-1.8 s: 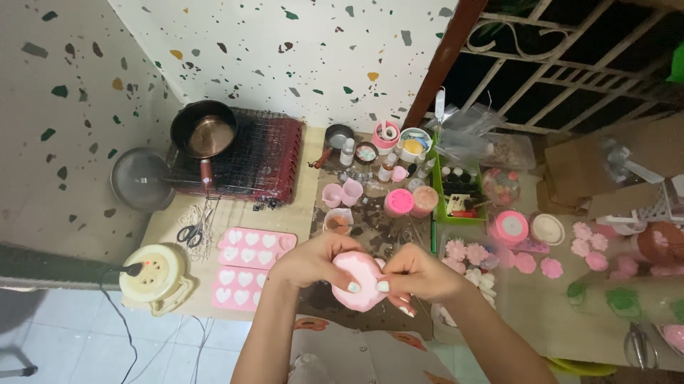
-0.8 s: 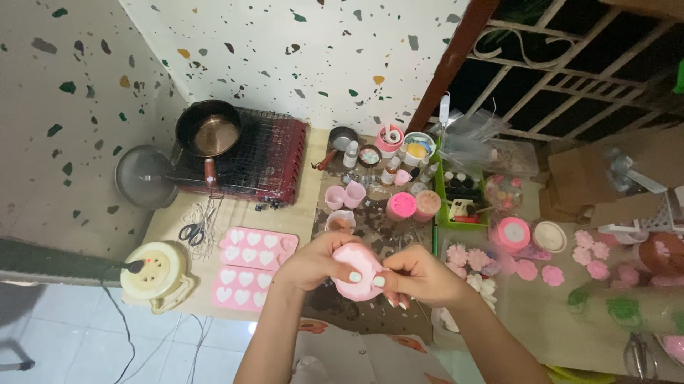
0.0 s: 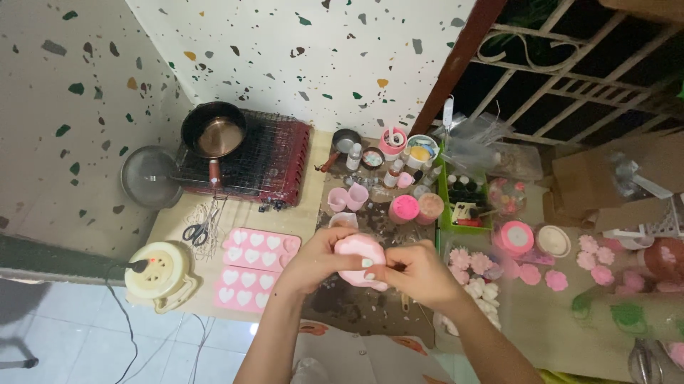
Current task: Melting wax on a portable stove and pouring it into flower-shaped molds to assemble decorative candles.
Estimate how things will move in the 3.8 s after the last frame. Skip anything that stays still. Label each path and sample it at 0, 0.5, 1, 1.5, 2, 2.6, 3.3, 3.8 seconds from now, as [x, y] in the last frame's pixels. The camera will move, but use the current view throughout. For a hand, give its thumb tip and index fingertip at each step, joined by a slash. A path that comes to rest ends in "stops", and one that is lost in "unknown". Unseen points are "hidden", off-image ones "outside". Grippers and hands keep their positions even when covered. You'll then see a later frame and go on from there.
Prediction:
pink silicone flower mold: [360, 260] [358, 278] [360, 275] [357, 290] [353, 275] [353, 284] [355, 280] [356, 294]
left hand: [361, 262]/[368, 245] [357, 290]/[376, 259] [364, 288]/[377, 258] [352, 303]/[371, 270] [350, 289]/[364, 252] [354, 293]/[367, 259] [355, 289]/[369, 261] [349, 302]/[368, 271]
right hand: [372, 273]/[385, 273] [385, 295]/[400, 304] [374, 279]/[393, 277] [382, 293]/[393, 303] [378, 283]/[389, 287] [378, 293]/[394, 307] [371, 283]/[390, 287] [382, 293]/[397, 306]

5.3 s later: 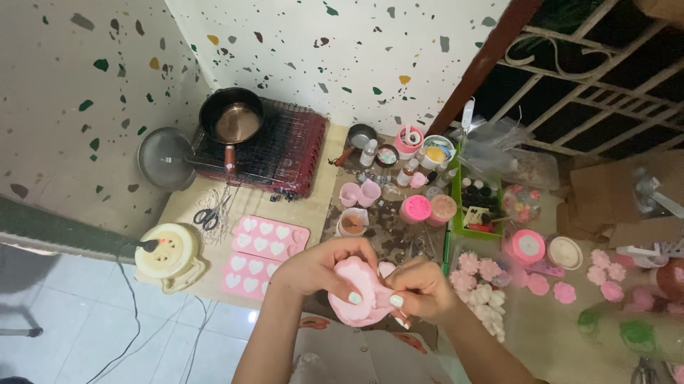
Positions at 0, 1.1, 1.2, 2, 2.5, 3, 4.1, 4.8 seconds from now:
pink silicone flower mold: [359, 292] [358, 289] [357, 285] [354, 283] [353, 286] [353, 256] [351, 279] [353, 290]
left hand: [356, 303]/[371, 271] [351, 300]/[367, 270] [350, 296]/[367, 265] [357, 291]/[371, 264] [350, 294]/[366, 265] [354, 259]/[362, 230] [349, 292]/[369, 259] [343, 302]/[368, 271]
right hand: [392, 297]/[409, 308] [387, 298]/[405, 306] [385, 294]/[400, 304] [378, 291]/[386, 296] [386, 290]/[399, 301] [374, 272]/[387, 272] [370, 283]/[387, 284] [379, 292]/[402, 304]

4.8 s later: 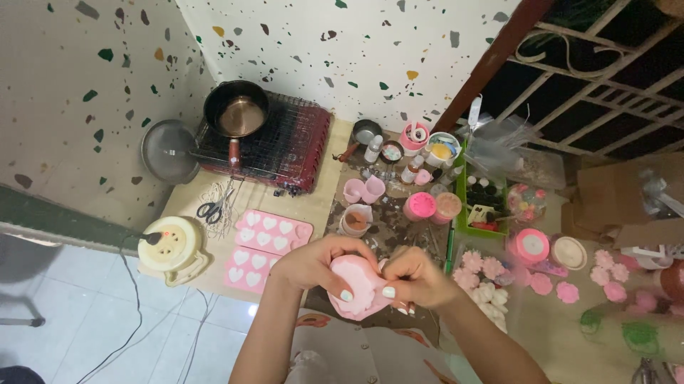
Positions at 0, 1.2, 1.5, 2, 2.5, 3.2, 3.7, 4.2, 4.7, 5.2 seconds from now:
pink silicone flower mold: [357, 287] [274, 301] [276, 300] [276, 294] [283, 281] [277, 271] [284, 267] [287, 264] [290, 265] [296, 260]
thin stirring stick: [358, 220] [363, 216] [361, 204] [359, 213] [355, 220] [353, 215] stops
left hand: [347, 300]/[372, 269] [278, 302]/[276, 281] [280, 300]/[279, 279] [280, 295]/[280, 273] [288, 281]/[286, 260] [276, 266]/[274, 251] [284, 264]/[280, 258] [293, 273]/[284, 256] [294, 271]/[287, 256] [298, 271]/[291, 249]
right hand: [383, 290]/[406, 302] [367, 211]/[369, 206] [357, 206]/[365, 196] [359, 205]/[360, 205] [361, 219]/[358, 215] [360, 215]/[354, 210] [354, 216]/[351, 212] stops

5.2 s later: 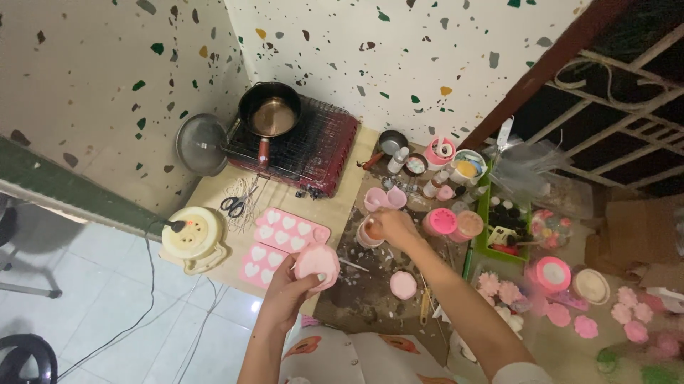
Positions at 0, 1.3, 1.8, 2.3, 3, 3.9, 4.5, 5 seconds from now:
pink silicone flower mold: [317, 267] [365, 261] [390, 267] [398, 272] [387, 276] [394, 298] [384, 282] [358, 279]
left hand: [320, 278]/[313, 255] [367, 267]/[363, 244] [391, 268]/[404, 255] [400, 276]/[409, 259] [387, 281]/[404, 257] [387, 312]/[411, 281] [384, 289]/[398, 252] [351, 288]/[377, 264]
right hand: [375, 227]/[373, 221] [388, 253]/[395, 248] [416, 282]/[422, 288] [417, 285]/[431, 287] [415, 285]/[424, 295] [417, 313]/[429, 318] [401, 293]/[418, 296] [382, 292]/[383, 303]

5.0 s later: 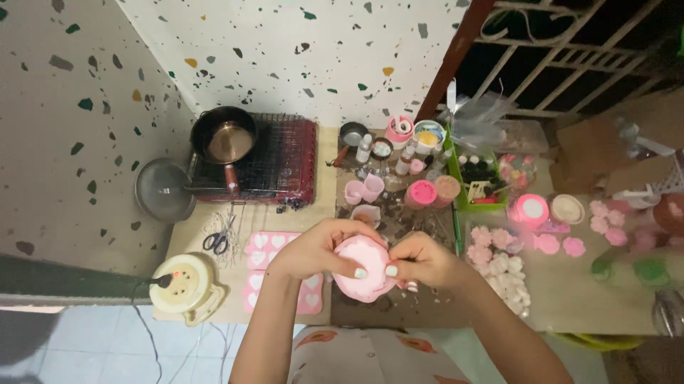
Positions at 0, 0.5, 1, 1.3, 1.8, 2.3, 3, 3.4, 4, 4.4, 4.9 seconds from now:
pink silicone flower mold: [363, 268] [347, 273] [352, 282] [359, 286] [375, 263] [395, 268] [415, 250] [412, 227] [429, 250] [428, 250] [421, 256]
left hand: [360, 278]/[377, 247] [343, 284]/[362, 252] [342, 292]/[368, 261] [344, 292]/[370, 265] [370, 272]/[392, 232] [378, 278]/[404, 245] [398, 261]/[423, 227] [420, 227]/[424, 212] [415, 267]/[440, 240] [411, 265]/[435, 234] [396, 271]/[423, 236]
right hand: [389, 273]/[393, 283] [365, 278]/[387, 272] [377, 286]/[393, 293] [390, 294]/[404, 295] [398, 272]/[421, 275] [418, 277]/[434, 279] [450, 255]/[452, 263] [428, 242]/[441, 237] [456, 268]/[467, 275] [458, 262]/[468, 270] [459, 261]/[460, 272]

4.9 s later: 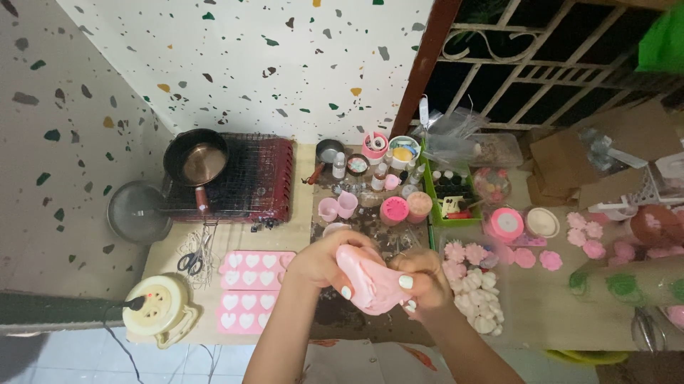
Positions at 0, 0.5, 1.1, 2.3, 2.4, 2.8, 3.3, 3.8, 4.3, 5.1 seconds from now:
pink silicone flower mold: [371, 279] [366, 264] [372, 290] [372, 283] [372, 282] [369, 264] [368, 282] [375, 298] [372, 288] [376, 279]
left hand: [345, 296]/[375, 259] [363, 279]/[381, 251] [350, 304]/[380, 270] [356, 301]/[383, 273] [354, 298]/[381, 268] [354, 285]/[380, 252] [359, 295]/[379, 267] [351, 311]/[382, 285] [352, 309]/[381, 278] [363, 296]/[387, 269]
right hand: [405, 285]/[410, 295] [384, 280]/[408, 273] [394, 297]/[413, 298] [394, 301]/[420, 296] [394, 294]/[418, 297] [404, 276]/[415, 285] [388, 299]/[405, 291] [396, 309]/[421, 303] [397, 304]/[419, 300] [395, 295]/[423, 285]

